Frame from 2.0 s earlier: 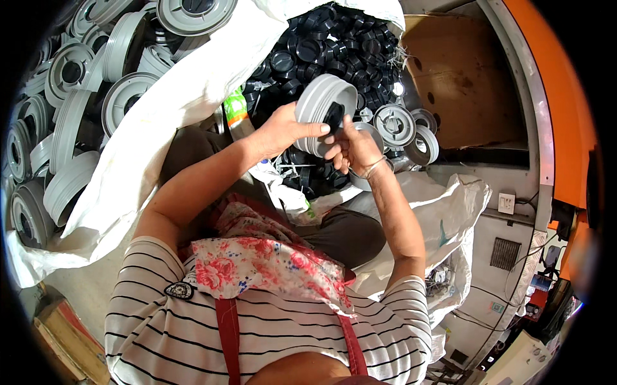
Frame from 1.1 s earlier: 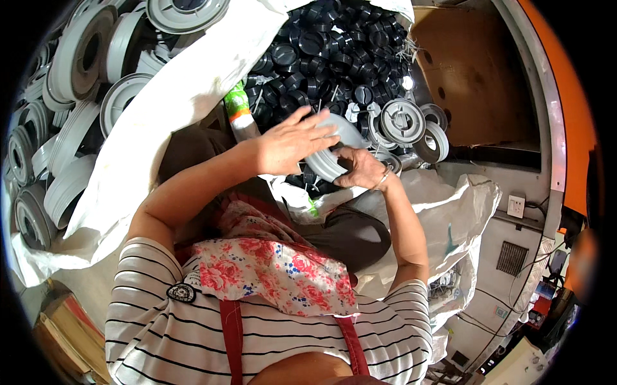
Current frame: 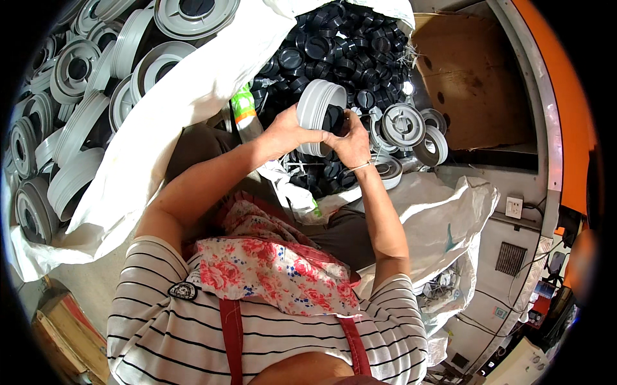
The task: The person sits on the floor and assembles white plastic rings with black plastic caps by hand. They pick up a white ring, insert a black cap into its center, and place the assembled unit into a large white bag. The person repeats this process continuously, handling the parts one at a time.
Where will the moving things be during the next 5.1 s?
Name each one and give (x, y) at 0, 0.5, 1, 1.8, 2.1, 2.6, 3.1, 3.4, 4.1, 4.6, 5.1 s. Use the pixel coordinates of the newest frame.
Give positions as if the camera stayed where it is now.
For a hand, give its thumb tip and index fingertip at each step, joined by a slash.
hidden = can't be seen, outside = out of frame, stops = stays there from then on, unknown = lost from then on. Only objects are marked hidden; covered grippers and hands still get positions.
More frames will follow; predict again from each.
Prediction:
grey-white plastic ring: (321, 116) (325, 129) (339, 100) hidden hidden hidden hidden hidden hidden hidden hidden
grey-white plastic ring: (402, 125) (402, 125) (402, 125) (347, 124) (308, 91) (319, 105) (329, 129) (328, 121) hidden hidden hidden
grey-white plastic ring: (387, 171) (387, 171) (387, 171) (387, 171) (387, 171) (387, 171) (387, 171) (387, 171) (366, 164) (289, 104) (328, 111)
black plastic cap: (334, 119) (331, 135) hidden hidden hidden hidden hidden hidden hidden hidden hidden
black plastic cap: hidden hidden hidden hidden hidden (328, 106) (335, 134) (338, 124) hidden hidden hidden
left hand: (322, 132)/(323, 108) (315, 138)/(327, 123) (328, 145)/(324, 83) (319, 104)/(317, 98) (303, 90)/(302, 91) (318, 100)/(324, 100) (326, 124)/(334, 118) (329, 134)/(331, 117) (319, 103)/(314, 104) (294, 102)/(288, 97) (307, 103)/(301, 88)
right hand: (323, 134)/(344, 108) (329, 155)/(334, 115) (348, 118)/(329, 134) (387, 109)/(368, 109) (340, 114)/(344, 98) (328, 125)/(341, 103) (328, 154)/(340, 116) (324, 139)/(344, 119) (361, 172)/(369, 158) (323, 113)/(321, 107) (348, 118)/(348, 116)

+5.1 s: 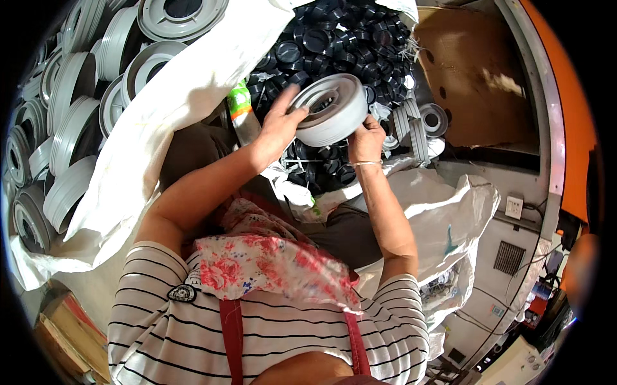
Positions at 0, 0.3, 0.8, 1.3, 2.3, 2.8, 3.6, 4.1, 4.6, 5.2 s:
grey-white plastic ring: (328, 109) (320, 118) (321, 127) (315, 140) (313, 137) (322, 51) (126, 29) hidden hidden hidden
grey-white plastic ring: (388, 130) (388, 130) (388, 130) (388, 130) (388, 130) (366, 128) (320, 127) (303, 91) (331, 118) (335, 121)
black plastic cap: hidden hidden (330, 130) (322, 146) (318, 146) (250, 97) (122, 29) hidden hidden hidden
black plastic cap: hidden hidden hidden hidden hidden hidden hidden (357, 102) (337, 121) (344, 129)
left hand: (306, 100)/(299, 84) (325, 137)/(324, 121) (312, 127)/(321, 123) (307, 124)/(317, 129) (312, 129)/(318, 126) (325, 109)/(319, 47) (311, 159)/(328, 125) (319, 99)/(304, 90) (326, 113)/(333, 108) (329, 117)/(337, 112)
right hand: (349, 115)/(349, 113) (329, 121)/(327, 120) (322, 146)/(341, 112) (323, 165)/(320, 130) (312, 161)/(319, 128) (342, 119)/(359, 106) (339, 152)/(336, 129) (348, 111)/(360, 98) (335, 139)/(344, 102) (343, 146)/(348, 109)

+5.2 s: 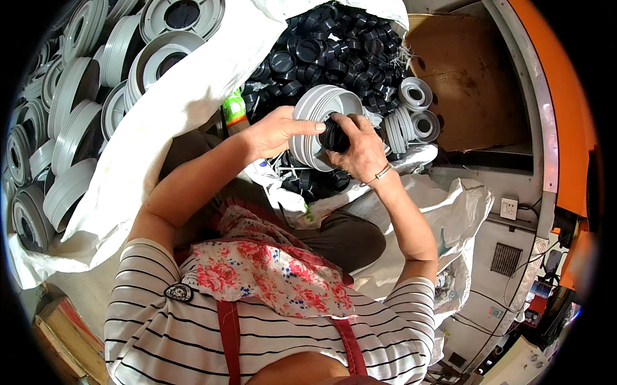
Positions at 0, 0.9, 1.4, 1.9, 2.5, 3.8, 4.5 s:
grey-white plastic ring: (325, 127) (324, 111) (340, 83) hidden hidden hidden hidden
grey-white plastic ring: (378, 130) (378, 130) (378, 130) (386, 135) (316, 113) (332, 113) outside
grey-white plastic ring: (394, 131) (394, 131) (394, 131) (394, 131) (394, 131) (394, 131) (379, 139)
black plastic cap: (334, 135) (333, 115) hidden hidden hidden hidden hidden
left hand: (319, 123)/(327, 118) (324, 135)/(325, 113) (329, 133)/(318, 84) (308, 102)/(315, 96) (320, 114)/(311, 103) (332, 137)/(329, 110) (286, 13)/outside
right hand: (333, 151)/(337, 114) (336, 119)/(328, 130) (342, 115)/(324, 134) (374, 140)/(388, 132) (378, 95)/(392, 98) (339, 120)/(328, 136) (357, 151)/(372, 145)

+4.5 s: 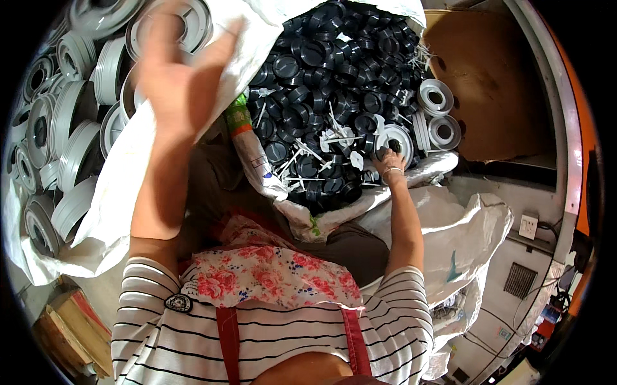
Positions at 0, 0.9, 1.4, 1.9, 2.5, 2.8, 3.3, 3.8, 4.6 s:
grey-white plastic ring: (393, 146) (311, 119) (328, 141) (324, 126) (168, 30) stops
grey-white plastic ring: (435, 97) (435, 97) (435, 97) (435, 97) (435, 97) (435, 97) (425, 128) (305, 185) (299, 208)
grey-white plastic ring: (443, 132) (443, 132) (443, 132) (443, 132) (443, 132) (447, 127) (415, 129) (344, 137) (356, 173)
black plastic cap: hidden (349, 121) (335, 147) (336, 132) (167, 30) stops
left hand: (245, 24)/outside (315, 122)/(320, 114) (318, 135)/(330, 127) (323, 149)/(319, 121) (264, 61)/(260, 19) (274, 103)/(281, 71) (291, 117)/(302, 88) (321, 173)/(307, 153) (291, 186)/(279, 180)
right hand: (371, 159)/(387, 151) (357, 116)/(358, 119) (337, 168)/(334, 125) (324, 152)/(349, 121) (425, 111)/(438, 128) (432, 106)/(438, 127) (433, 119)/(425, 126) (329, 134)/(333, 136) (367, 106)/(385, 103)

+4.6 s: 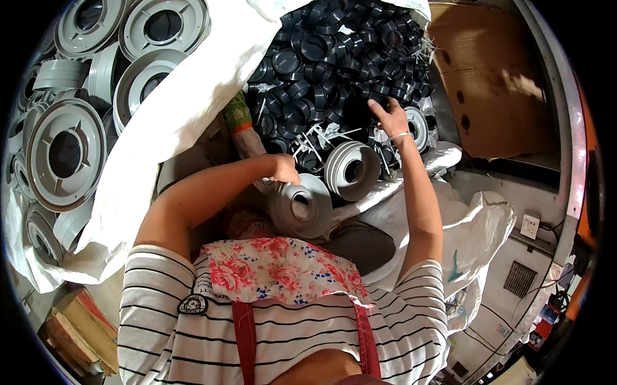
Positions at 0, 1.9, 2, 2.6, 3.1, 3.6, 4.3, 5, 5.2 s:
grey-white plastic ring: (301, 205) (309, 169) (316, 157) (175, 123) (70, 110) stops
grey-white plastic ring: (352, 170) (352, 170) (352, 170) (354, 164) (321, 146) (309, 96) (313, 135) (318, 163) (317, 154)
black plastic cap: (378, 104) (318, 178) hidden hidden hidden (69, 107) stops
black plastic cap: hidden hidden hidden hidden hidden hidden (328, 131) (328, 162) (331, 152)
left hand: (293, 183)/(280, 176) (303, 197)/(314, 170) (313, 208)/(318, 178) (221, 53)/outside (306, 172)/(305, 149) (272, 95)/(289, 85) (305, 157)/(312, 135) (308, 170)/(320, 152) (316, 186)/(320, 150)
right hand: (371, 103)/(389, 99) (309, 182)/(323, 154) (330, 152)/(314, 168) (357, 166)/(378, 142) (339, 107)/(357, 104) (351, 108)/(354, 109) (318, 153)/(346, 111) (323, 185)/(331, 136) (321, 169)/(332, 152)

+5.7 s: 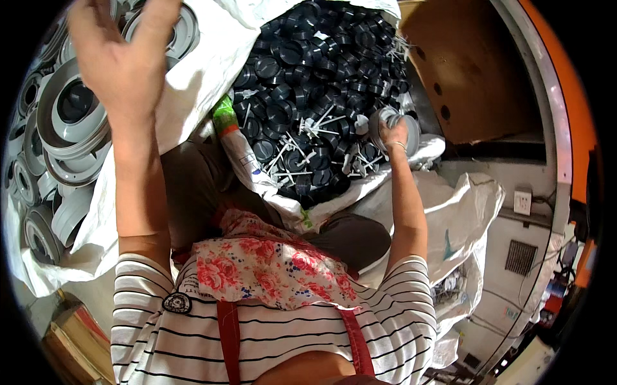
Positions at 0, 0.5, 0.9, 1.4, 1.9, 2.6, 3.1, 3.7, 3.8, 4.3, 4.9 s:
grey-white plastic ring: (400, 134) (290, 114) (268, 101) (274, 106) (302, 112) (312, 122) (71, 47) stops
grey-white plastic ring: (383, 129) (383, 129) (383, 129) (383, 129) (383, 129) (383, 129) (390, 131) (300, 111) (281, 101) (291, 108) (297, 132)
black plastic cap: hidden hidden hidden (333, 93) (312, 112) hidden hidden hidden hidden hidden hidden
black plastic cap: hidden hidden hidden hidden hidden hidden hidden hidden hidden (312, 109) (313, 127)
left hand: outside (298, 124)/(297, 119) (285, 101)/(279, 101) (290, 110)/(277, 104) (294, 118)/(304, 109) (310, 158)/(308, 128) (213, 41)/(200, 10) (285, 107)/(290, 106) (278, 104)/(278, 101) (289, 107)/(297, 106) (296, 138)/(304, 118)
right hand: (379, 122)/(394, 120) (313, 137)/(319, 132) (326, 98)/(335, 99) (324, 102)/(329, 102) (309, 130)/(320, 96) (328, 125)/(314, 147) (373, 134)/(391, 130) (338, 95)/(337, 98) (334, 96)/(336, 93) (315, 104)/(321, 95) (307, 141)/(314, 114)

